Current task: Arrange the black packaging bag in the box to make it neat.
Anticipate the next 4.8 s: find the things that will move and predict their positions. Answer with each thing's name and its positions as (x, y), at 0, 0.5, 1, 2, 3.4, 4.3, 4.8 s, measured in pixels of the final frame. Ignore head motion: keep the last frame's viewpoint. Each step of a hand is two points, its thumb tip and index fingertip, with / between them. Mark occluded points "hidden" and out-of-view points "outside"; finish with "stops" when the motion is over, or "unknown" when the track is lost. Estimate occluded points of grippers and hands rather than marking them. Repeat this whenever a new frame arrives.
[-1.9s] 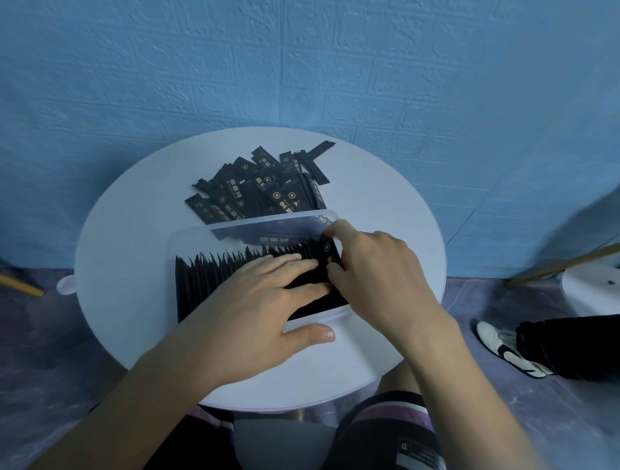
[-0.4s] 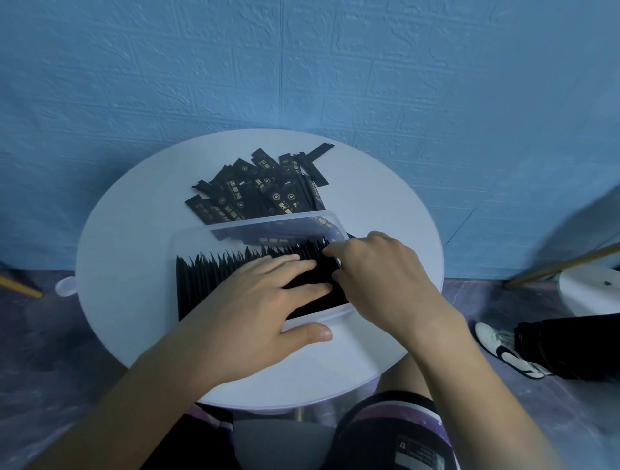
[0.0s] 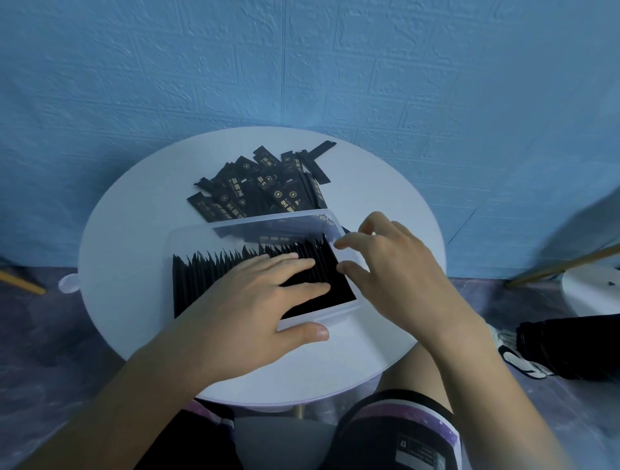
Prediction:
clear plastic box of black sachets: (262, 275) (266, 275) (265, 281) (282, 262) (291, 275) stops
black sachet bunch: (314, 165) (314, 165) (314, 165) (315, 168) (344, 205) (231, 276) (230, 279)
left hand: (328, 326)/(326, 288) (330, 332)/(335, 278) (230, 261)/(245, 255) (242, 250)/(264, 256) (199, 265)/(225, 246) (210, 283)/(213, 247) (205, 288)/(220, 270)
right hand: (341, 259)/(335, 239) (341, 269)/(338, 261) (336, 186)/(333, 195) (313, 176)/(320, 171) (335, 211)/(348, 214) (224, 261)/(229, 230) (225, 271)/(226, 234)

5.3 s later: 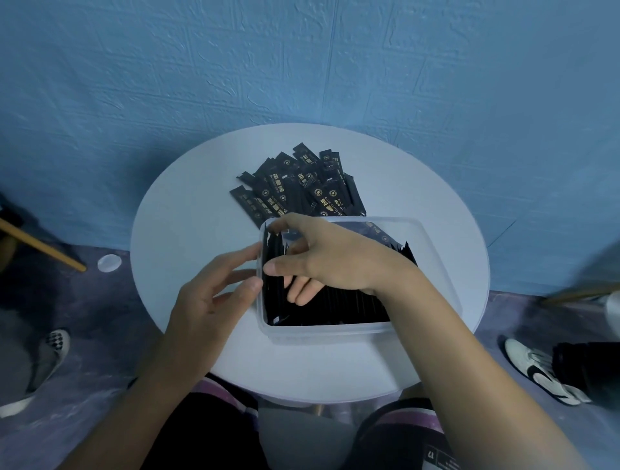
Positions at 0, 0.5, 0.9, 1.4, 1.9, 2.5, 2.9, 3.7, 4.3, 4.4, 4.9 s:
black sachet bunch: (326, 201) (326, 201) (326, 201) (326, 201) (328, 199) (322, 180) (324, 180) (290, 272) stops
left hand: (254, 281)/(262, 247) (254, 279)/(261, 248) (252, 277)/(263, 257) (264, 271)/(284, 275) (262, 273)/(279, 278) (261, 272)/(277, 276) (262, 273)/(278, 276) (276, 277)/(286, 270) stops
right hand: (267, 265)/(267, 230) (261, 263)/(266, 231) (267, 257)/(268, 225) (287, 247)/(275, 229) (328, 201)/(343, 204) (331, 185)/(340, 184) (328, 183)/(340, 180) (293, 259)/(288, 231) (294, 259)/(304, 253) (293, 263)/(303, 272) (289, 277)/(303, 273)

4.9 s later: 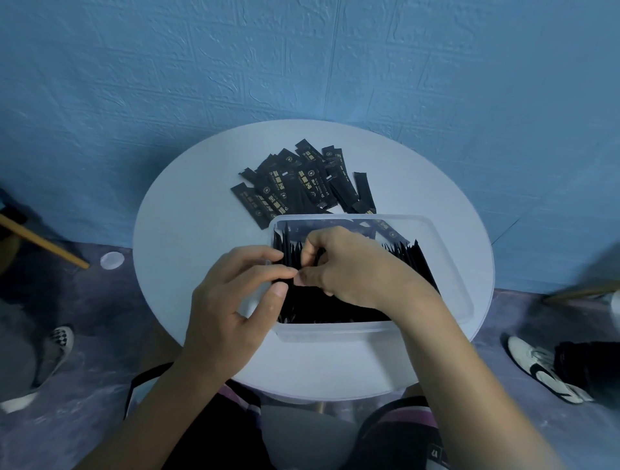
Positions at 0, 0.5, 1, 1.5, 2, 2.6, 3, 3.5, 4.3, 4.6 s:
black sachet bunch: (343, 191) (343, 191) (351, 192) (349, 201) (360, 194) (311, 262) (298, 265) (297, 268) (301, 272) (296, 270)
right hand: (292, 275)/(306, 271) (359, 194)/(367, 194) (351, 199)/(366, 193) (338, 209)/(358, 206) (358, 201)/(374, 196) (295, 250)/(323, 271) (297, 254)/(315, 274) (298, 256)/(314, 278) (307, 263)/(321, 284) (297, 258)/(312, 279)

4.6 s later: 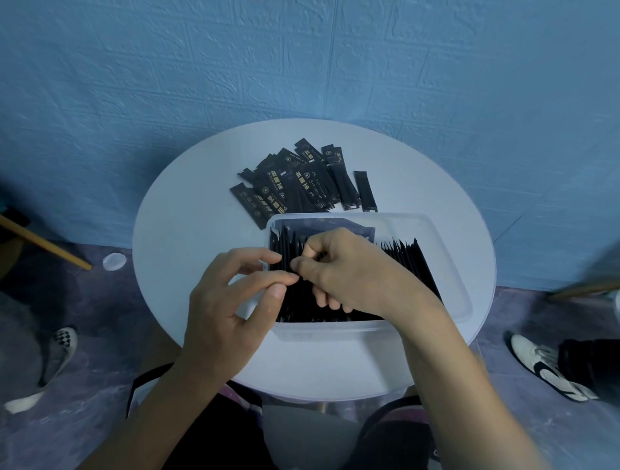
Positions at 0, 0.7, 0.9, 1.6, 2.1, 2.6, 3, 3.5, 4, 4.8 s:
clear plastic box of black sachets: (364, 273) (364, 273) (364, 273) (355, 265) stops
black sachet bunch: (309, 184) (309, 184) (309, 184) (311, 185) (331, 176) (306, 259) (300, 264) (298, 266) stops
left hand: (274, 277)/(287, 271) (272, 278)/(289, 272) (274, 277)/(290, 271) (270, 273)/(285, 267) (272, 272)/(286, 266) (273, 271)/(288, 266) (273, 273)/(288, 266) (278, 276)/(294, 266) (277, 273)/(286, 268) (293, 278)/(300, 276)
right hand: (296, 258)/(311, 279) (294, 286)/(307, 285) (302, 251)/(316, 252) (308, 200)/(326, 192) (337, 169)/(341, 170) (320, 276)/(323, 256) (299, 262)/(303, 255) (297, 251)/(308, 261) (295, 251)/(313, 273) (335, 195)/(329, 198)

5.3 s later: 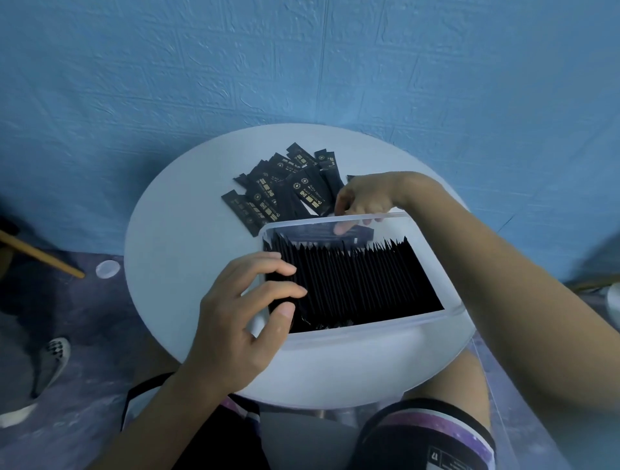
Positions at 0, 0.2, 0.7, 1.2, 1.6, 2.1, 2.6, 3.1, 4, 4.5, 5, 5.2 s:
black sachet bunch: (327, 233) (330, 232) (333, 218) (336, 177) (312, 273) (306, 271) (308, 272) (308, 274) (305, 272) (306, 274) (302, 268) (302, 268)
left hand: (284, 290)/(295, 289) (284, 289)/(295, 288) (284, 290)/(295, 288) (284, 290)/(295, 287) (284, 290)/(295, 284) (289, 287)/(304, 276) stops
right hand: (332, 231)/(339, 221) (336, 233)/(345, 223) (342, 222)/(340, 216) (343, 181)/(354, 180) (313, 271)/(317, 254) (302, 265)/(306, 233) (305, 264)/(316, 257) (316, 265)/(319, 263) (316, 256)/(325, 274) (316, 275)/(324, 278) (319, 222)/(318, 230) (317, 185)/(321, 190)

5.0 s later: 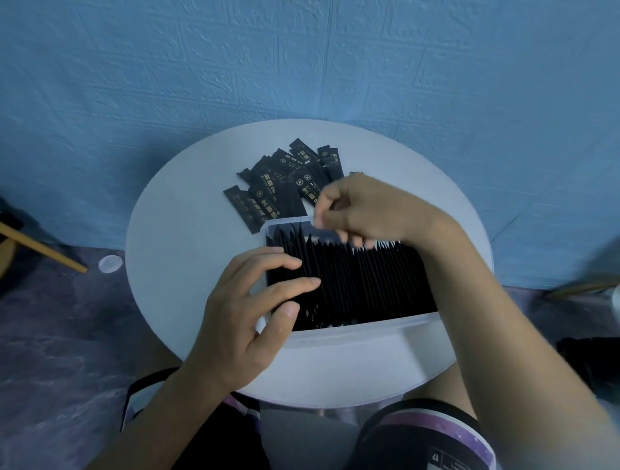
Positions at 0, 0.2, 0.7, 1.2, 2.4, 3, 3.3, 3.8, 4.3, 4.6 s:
black sachet bunch: (310, 187) (310, 187) (315, 190) (342, 183) (317, 268) (317, 272) (321, 275) (327, 275) stops
left hand: (293, 284)/(311, 273) (289, 285)/(307, 273) (291, 282)/(305, 273) (292, 279)/(307, 272) (300, 288)/(314, 282) (302, 295)/(317, 284) (309, 294)/(329, 282) stops
right hand: (322, 219)/(321, 227) (321, 182)/(324, 186) (314, 203)/(330, 194) (343, 187)/(350, 184) (313, 253)/(304, 226) (313, 263)/(303, 230) (317, 265)/(306, 232) (327, 257)/(340, 270) (330, 261)/(341, 279) (332, 262)/(342, 283)

